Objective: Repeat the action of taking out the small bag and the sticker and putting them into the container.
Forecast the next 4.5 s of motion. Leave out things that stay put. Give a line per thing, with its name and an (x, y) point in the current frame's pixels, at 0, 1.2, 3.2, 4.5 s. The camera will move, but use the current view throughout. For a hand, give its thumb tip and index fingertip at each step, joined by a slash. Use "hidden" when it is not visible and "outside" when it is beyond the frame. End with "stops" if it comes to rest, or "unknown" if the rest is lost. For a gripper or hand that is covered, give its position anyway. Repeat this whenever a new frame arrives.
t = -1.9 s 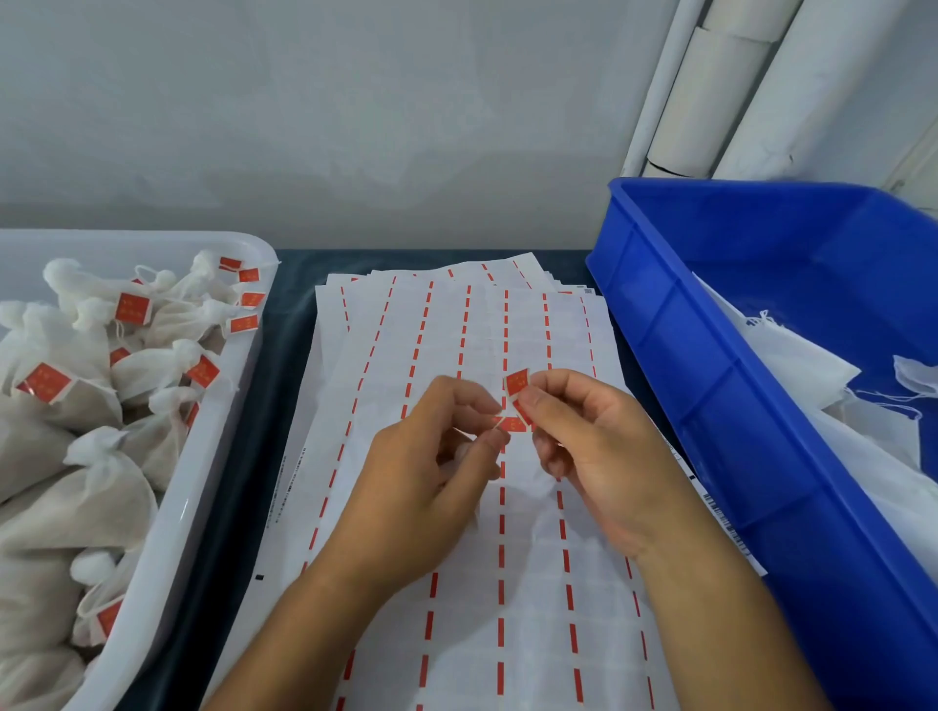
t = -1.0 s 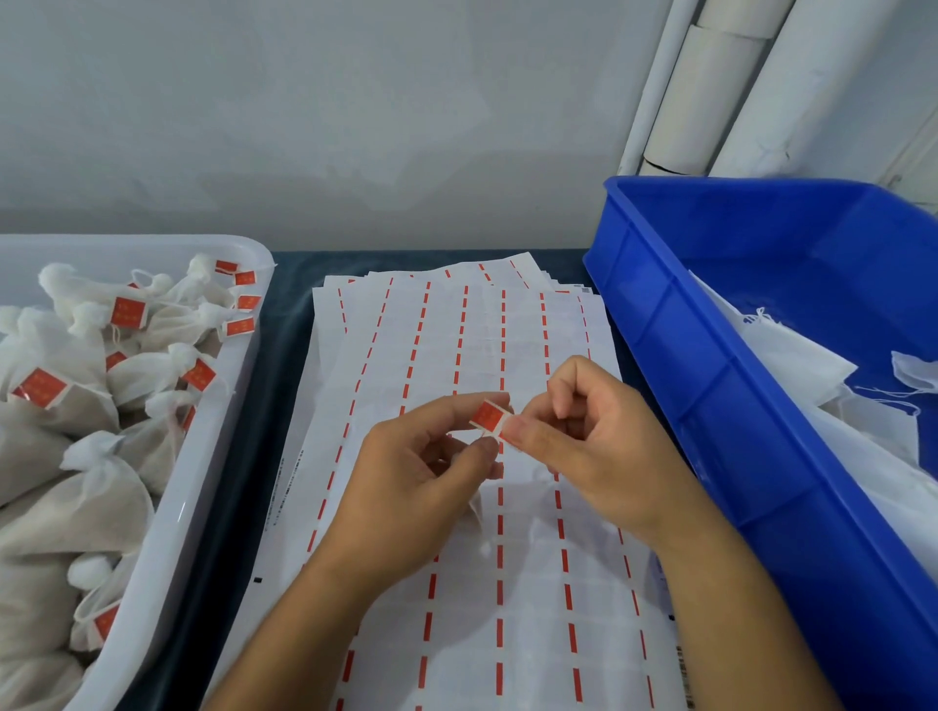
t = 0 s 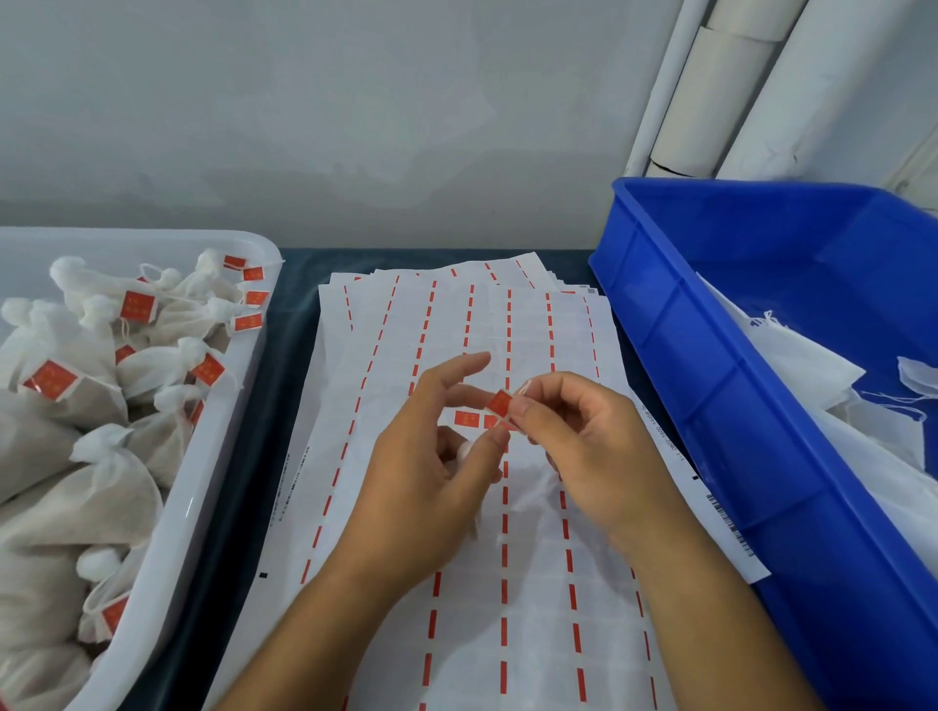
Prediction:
small white drawstring bag: (467, 491) hidden (8, 321) (8, 321)
red label sticker: (500, 405) (492, 408) (1, 330) (1, 330)
left hand: (510, 427)/(488, 351) (487, 404)/(496, 415) (463, 408)/(440, 377) (474, 415)/(458, 388)
right hand: (511, 396)/(508, 403) (501, 402)/(489, 391) (384, 145)/(375, 113) (767, 275)/(767, 277)

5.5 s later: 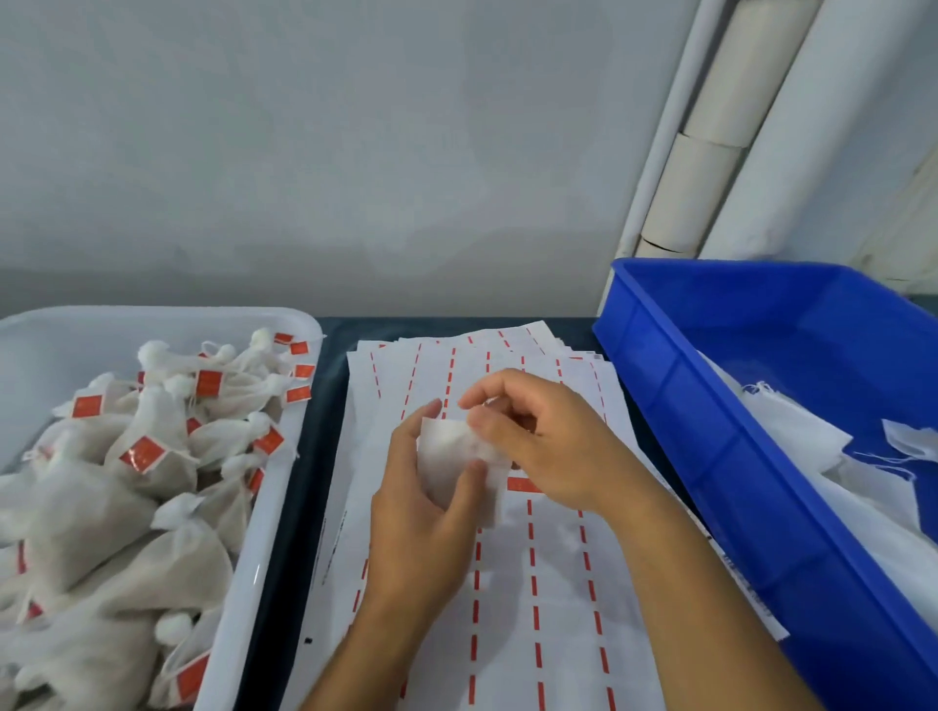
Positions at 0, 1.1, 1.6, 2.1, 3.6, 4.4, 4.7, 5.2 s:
small white drawstring bag: (459, 462) (494, 492) (504, 490) (481, 457) hidden (488, 516) (490, 525) (502, 509)
left hand: (484, 456)/(441, 397) (527, 490)/(510, 466) (533, 487)/(502, 413) (449, 442)/(507, 458) (513, 493)/(549, 526) (468, 454)/(501, 499) (460, 443)/(502, 473) (480, 450)/(523, 483)
right hand: (473, 409)/(462, 406) (557, 415)/(554, 444) (564, 415)/(555, 436) (522, 448)/(503, 478) (493, 479)/(485, 463) (490, 506)/(478, 483) (489, 506)/(468, 475) (497, 484)/(483, 475)

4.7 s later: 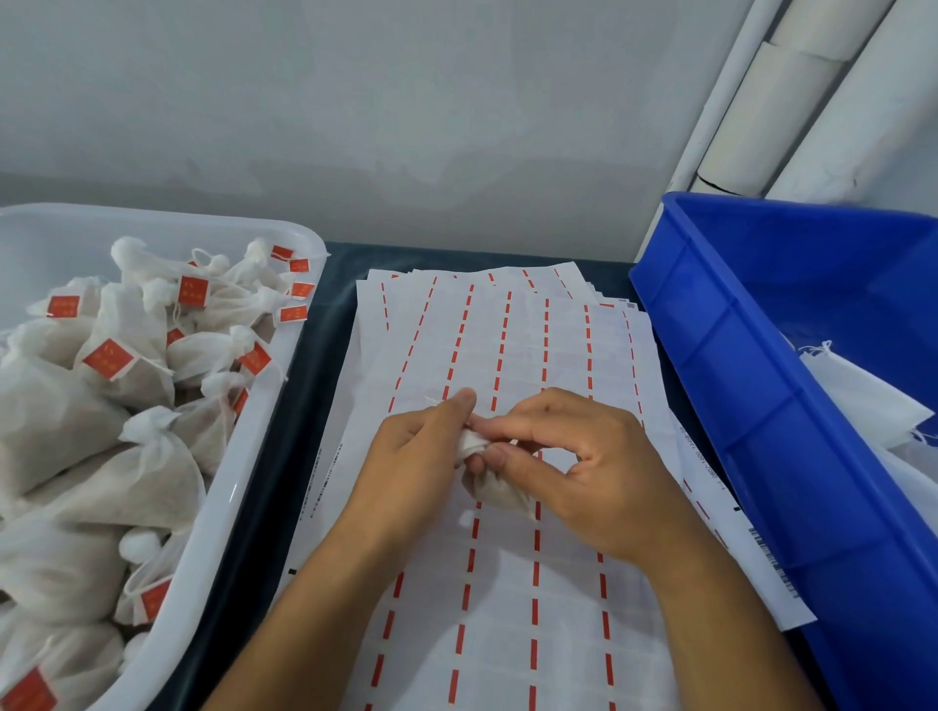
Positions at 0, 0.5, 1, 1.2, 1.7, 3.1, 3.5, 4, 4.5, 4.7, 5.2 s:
small white drawstring bag: (492, 472) (508, 456) (535, 446) (531, 444) (532, 450) (545, 451) (543, 452) (521, 448) (522, 441) (528, 430) (532, 433)
left hand: (467, 380)/(511, 416) (488, 387)/(535, 430) (533, 420)/(541, 422) (522, 407)/(522, 409) (511, 412)/(522, 432) (513, 422)/(511, 398) (516, 430)/(512, 413) (496, 431)/(496, 452) (487, 437)/(488, 455) (466, 422)/(462, 433) (446, 398)/(465, 404)
right hand: (493, 451)/(473, 416) (505, 428)/(490, 417) (526, 402)/(507, 411) (524, 395)/(507, 406) (531, 395)/(505, 418) (530, 387)/(503, 402) (528, 386)/(506, 406) (517, 397)/(509, 429) (515, 387)/(516, 411) (485, 420)/(502, 388) (480, 434)/(491, 413)

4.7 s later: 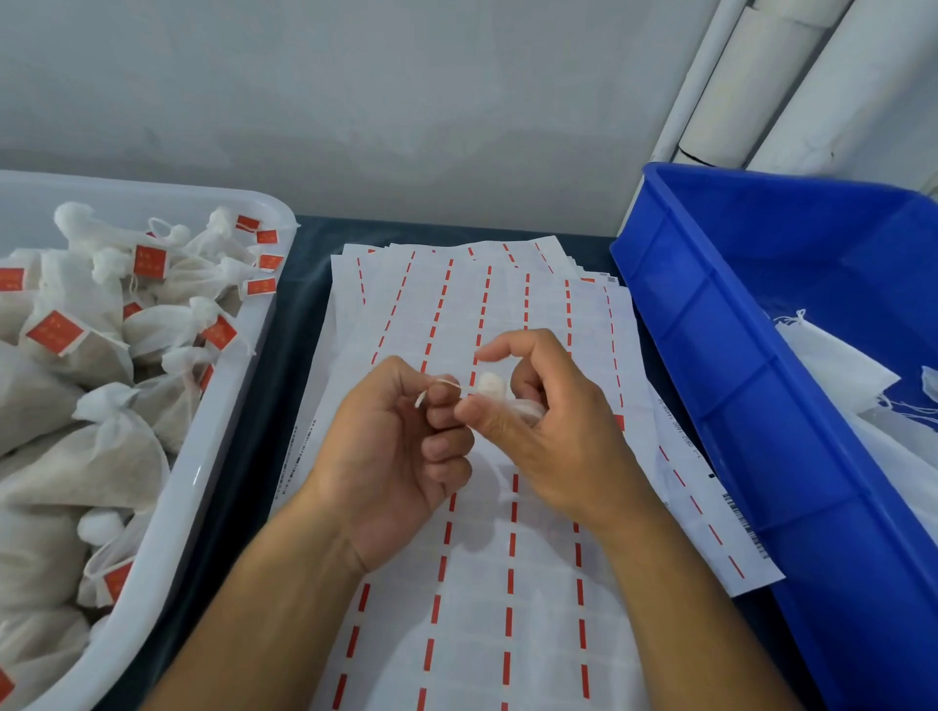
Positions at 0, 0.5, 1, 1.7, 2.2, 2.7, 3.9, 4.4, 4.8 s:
small white drawstring bag: (506, 402) (510, 405) (438, 431) hidden hidden (398, 413) (398, 413) (406, 410) (412, 408)
red label sticker: hidden hidden hidden (584, 389) (584, 389) (582, 379) hidden (541, 395) (508, 377)
white sheet of red stickers: (481, 469) (481, 469) (481, 469) (433, 465) (432, 454) (433, 448) (431, 452) (432, 469) (432, 469)
left hand: (443, 395)/(438, 405) (422, 371)/(441, 376) (398, 356)/(457, 362) (370, 341)/(404, 356) (525, 393)/(516, 343) (571, 394)/(556, 388) (535, 362)/(521, 361) (519, 394)/(507, 388) (482, 392)/(476, 362)
right hand: (462, 391)/(479, 360) (457, 406)/(469, 386) (511, 389)/(539, 367) (597, 384)/(600, 366) (578, 369)/(564, 364) (587, 367)/(569, 368) (591, 369)/(586, 380) (537, 380)/(536, 370) (516, 390)/(521, 388)

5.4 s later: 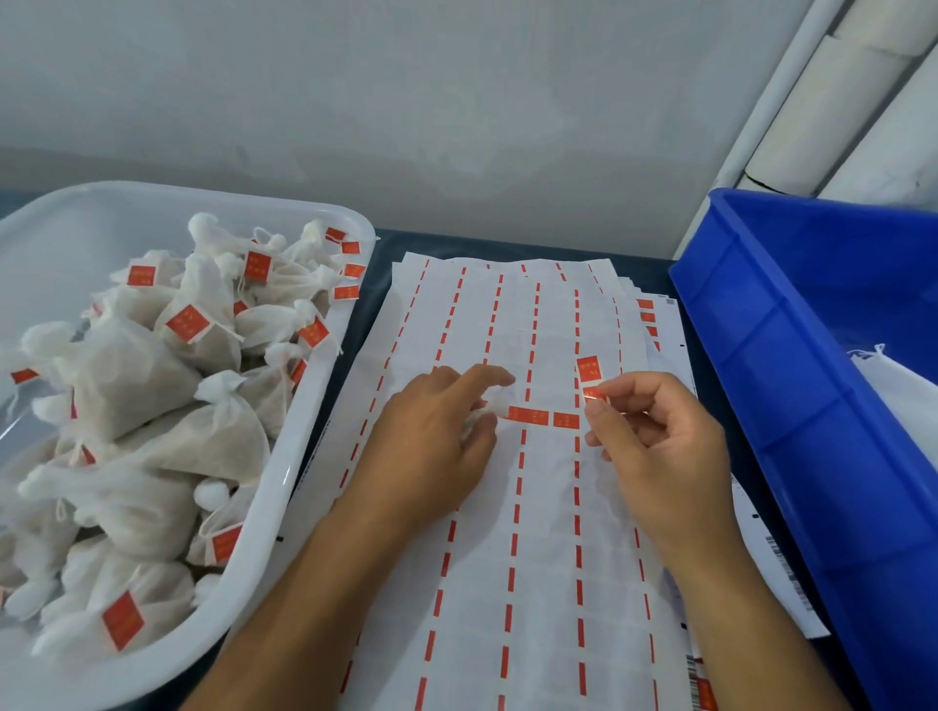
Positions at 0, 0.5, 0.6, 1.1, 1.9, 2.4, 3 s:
small white drawstring bag: (485, 412) (516, 452) (521, 458) (518, 502) (517, 503) (518, 507) (506, 466)
red label sticker: (591, 378) (593, 378) (604, 379) (551, 432) (540, 437) (541, 435) (552, 406)
left hand: (501, 410)/(508, 364) (530, 426)/(552, 398) (536, 418)/(556, 391) (554, 451)/(577, 400) (557, 428)/(563, 359) (567, 427)/(554, 356) (571, 411)/(559, 407)
right hand: (595, 397)/(607, 392) (600, 393)/(612, 378) (607, 390)/(613, 379) (568, 435)/(587, 422) (563, 426)/(567, 395) (568, 420)/(563, 417) (589, 398)/(598, 384)

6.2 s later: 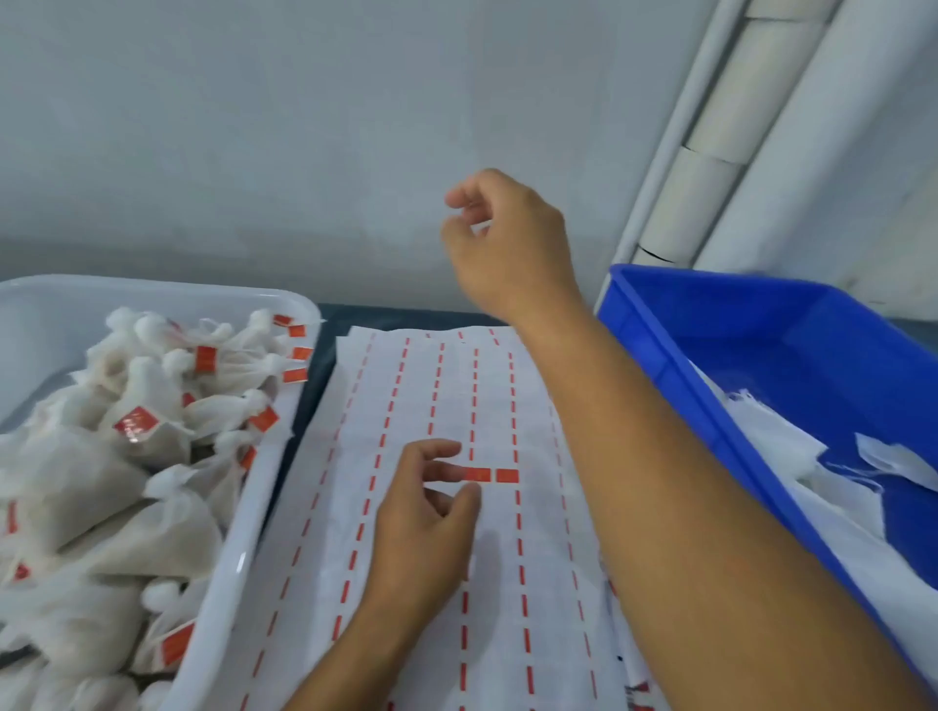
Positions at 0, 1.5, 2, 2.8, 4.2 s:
small white drawstring bag: hidden (706, 350) (498, 366) (473, 489) (498, 525)

